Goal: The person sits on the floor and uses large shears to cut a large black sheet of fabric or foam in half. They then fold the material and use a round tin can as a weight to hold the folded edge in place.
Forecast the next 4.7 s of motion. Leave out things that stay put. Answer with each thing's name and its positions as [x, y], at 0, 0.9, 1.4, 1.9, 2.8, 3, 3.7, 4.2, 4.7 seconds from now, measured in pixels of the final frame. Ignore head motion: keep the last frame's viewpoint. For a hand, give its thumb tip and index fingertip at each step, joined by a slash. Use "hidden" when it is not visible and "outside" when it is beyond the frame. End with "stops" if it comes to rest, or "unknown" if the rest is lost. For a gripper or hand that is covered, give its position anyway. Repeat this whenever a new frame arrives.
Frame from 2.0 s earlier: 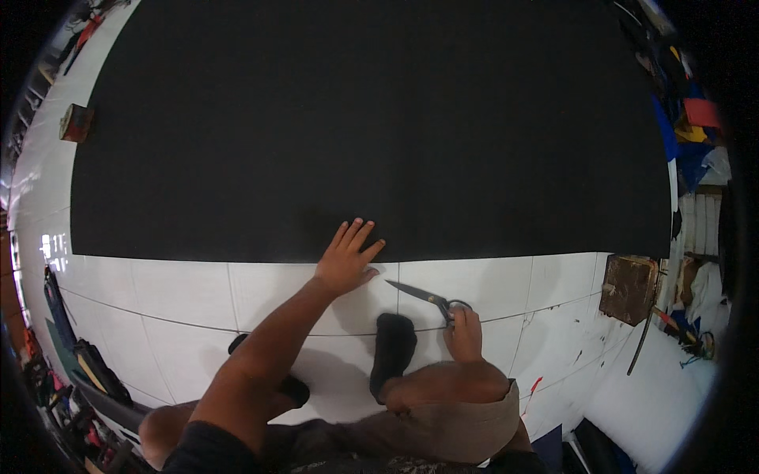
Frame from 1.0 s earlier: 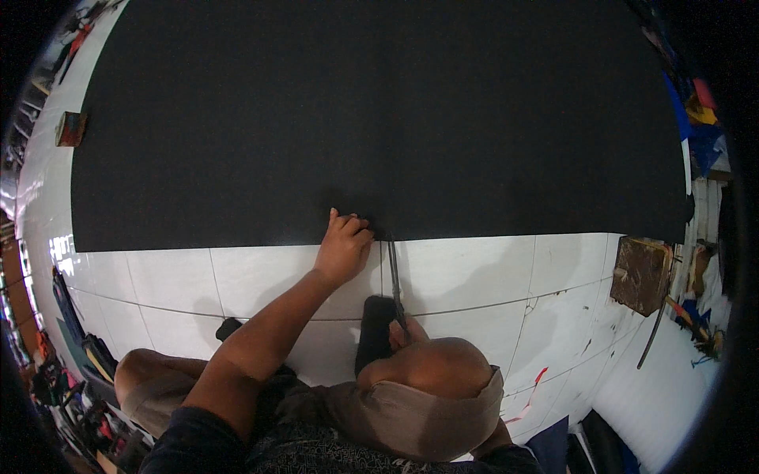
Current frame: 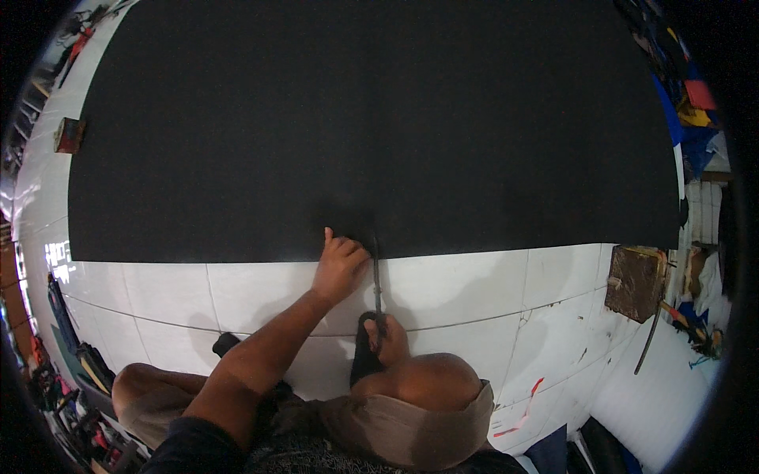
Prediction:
large black-handled shears: [378, 290] [377, 240] [374, 202] [375, 167] [372, 109] [370, 95] [368, 61] [367, 40] [363, 22]
left hand: [362, 263]/[364, 258] [357, 261]/[360, 248] [353, 260]/[358, 230] [352, 267]/[361, 234] [352, 270]/[357, 238] [352, 276]/[357, 242] stops
right hand: [367, 321]/[373, 333] [363, 271]/[370, 283] [363, 228]/[372, 244] [364, 192]/[371, 216] [359, 131]/[371, 155] [358, 114]/[370, 138] [354, 75]/[363, 97] [357, 50]/[365, 74] [352, 28]/[360, 50]

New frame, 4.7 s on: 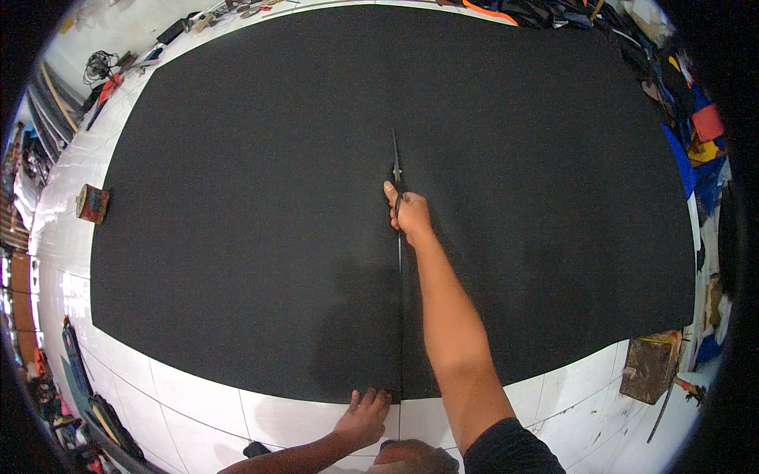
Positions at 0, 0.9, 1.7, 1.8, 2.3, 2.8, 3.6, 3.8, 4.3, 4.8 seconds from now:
large black-handled shears: [397, 173] [394, 175] [399, 141] [400, 139] [400, 102] [397, 80] [403, 90] [403, 85] [400, 79] [396, 50]
left hand: [381, 427]/[385, 401] [365, 242]/[352, 221] [370, 257]/[357, 236] [373, 258]/[358, 237] [378, 267]/[366, 245] [382, 264]/[367, 243] [367, 88]/[354, 80] [368, 91]/[356, 83] stops
right hand: [385, 183]/[393, 207] [387, 191]/[394, 216] [389, 156]/[397, 176] [391, 155]/[400, 174] [391, 114]/[400, 134] [389, 89]/[398, 106] [393, 99]/[402, 114] [394, 95]/[402, 109] [390, 84]/[397, 101] [388, 54]/[396, 69]

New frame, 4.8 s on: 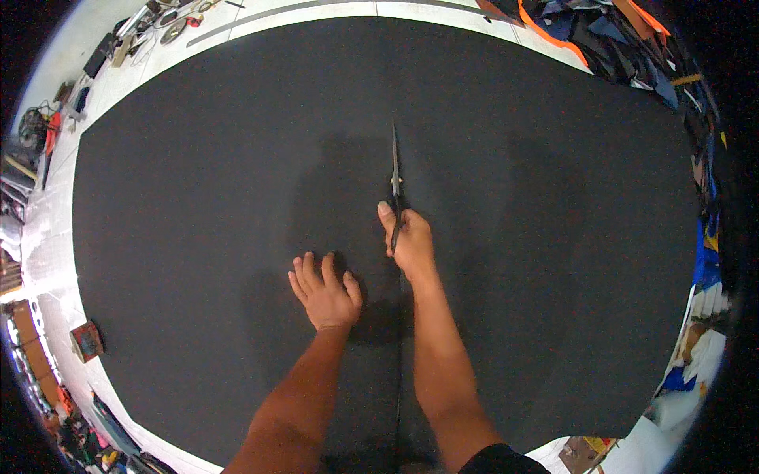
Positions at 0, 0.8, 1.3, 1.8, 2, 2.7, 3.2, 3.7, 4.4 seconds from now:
large black-handled shears: [396, 180] [393, 92] [382, 56] [388, 14] [432, 91] [463, 387] [469, 468] outside hidden
large black fabric sheet: [504, 246] [504, 246] [504, 246] [504, 246] [504, 246] [504, 246] [504, 246] [504, 246] [587, 424]
left hand: [345, 273]/[326, 254] [349, 282]/[331, 263] [349, 286]/[329, 268] [351, 288]/[332, 268] [349, 287]/[329, 267] [314, 253]/[295, 236] [266, 454]/[260, 445] [256, 466]/[255, 464] [276, 468]/[273, 465]
right hand: [381, 201]/[392, 228] [382, 121]/[390, 148] [377, 84]/[386, 110] [386, 45]/[392, 67] [424, 152]/[430, 164] [436, 392]/[467, 386] [447, 435]/[465, 426] outside [495, 464]/[506, 462]

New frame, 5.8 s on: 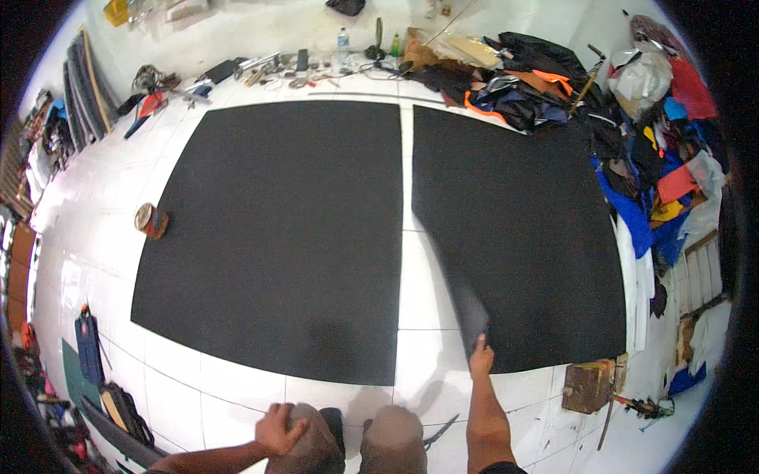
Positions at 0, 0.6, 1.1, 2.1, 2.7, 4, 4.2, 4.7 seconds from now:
large black fabric sheet: [522, 243] [591, 169] [594, 122] [520, 113] [425, 67] [160, 83] [195, 136] [204, 197]
left hand: [311, 422]/[295, 406] [346, 426]/[335, 410] [578, 232]/[542, 192] outside [74, 291]/[77, 290] [110, 136]/[113, 139] [141, 150]/[142, 153] [202, 194]/[207, 209]
right hand: [489, 334]/[489, 347] [621, 268]/[601, 284] [595, 291]/[579, 292] [565, 189]/[569, 188] [399, 101]/[427, 113] [98, 176]/[103, 177] [113, 226]/[119, 224] [144, 272]/[146, 273]

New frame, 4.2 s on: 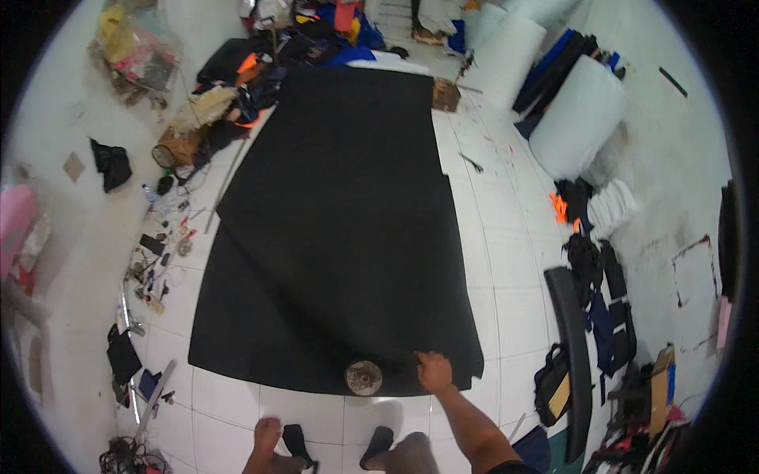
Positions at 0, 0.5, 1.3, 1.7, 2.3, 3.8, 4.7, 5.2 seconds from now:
large black fabric sheet: [338, 213] [364, 257] [349, 267] [347, 274] [330, 277] [351, 270] [343, 308] [354, 299]
round rusty tin can: [363, 377] [363, 377] [363, 377] [363, 377] [363, 377] [365, 375] [358, 417] [359, 416]
left hand: [275, 420]/[278, 421] [326, 326]/[331, 340] [311, 345]/[289, 332] [281, 353]/[269, 352] [256, 340]/[240, 345] [265, 355]/[272, 361] [269, 361]/[272, 367] [261, 360]/[263, 364]
right hand: [420, 365]/[417, 353] [435, 350]/[437, 344] [454, 356]/[456, 351] [449, 360]/[452, 354] [440, 365]/[444, 362] [359, 377]/[370, 365] [356, 420]/[362, 413] [379, 399]/[389, 396]

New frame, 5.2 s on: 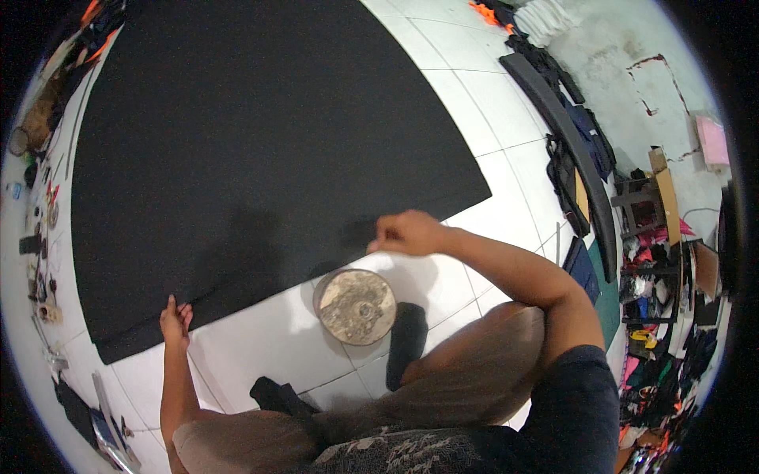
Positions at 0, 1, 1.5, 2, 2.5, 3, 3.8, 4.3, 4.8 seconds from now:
large black fabric sheet: [261, 130] [276, 120] [304, 122] [307, 130] [289, 144] [223, 180] [166, 187] [163, 185] [171, 168]
left hand: [170, 296]/[177, 302] [178, 319]/[182, 327] [173, 323]/[179, 330] [178, 324]/[181, 327] [183, 326]/[185, 333] [189, 318]/[196, 328] [153, 332]/[161, 340] [154, 332]/[162, 338] [197, 304]/[170, 294]
right hand: [374, 251]/[387, 242] [489, 213]/[494, 215] [482, 187]/[488, 192] [486, 190]/[492, 195] [488, 187]/[498, 187] [391, 241]/[391, 226] [400, 231]/[402, 214] [402, 232]/[403, 218] [393, 240]/[393, 223]

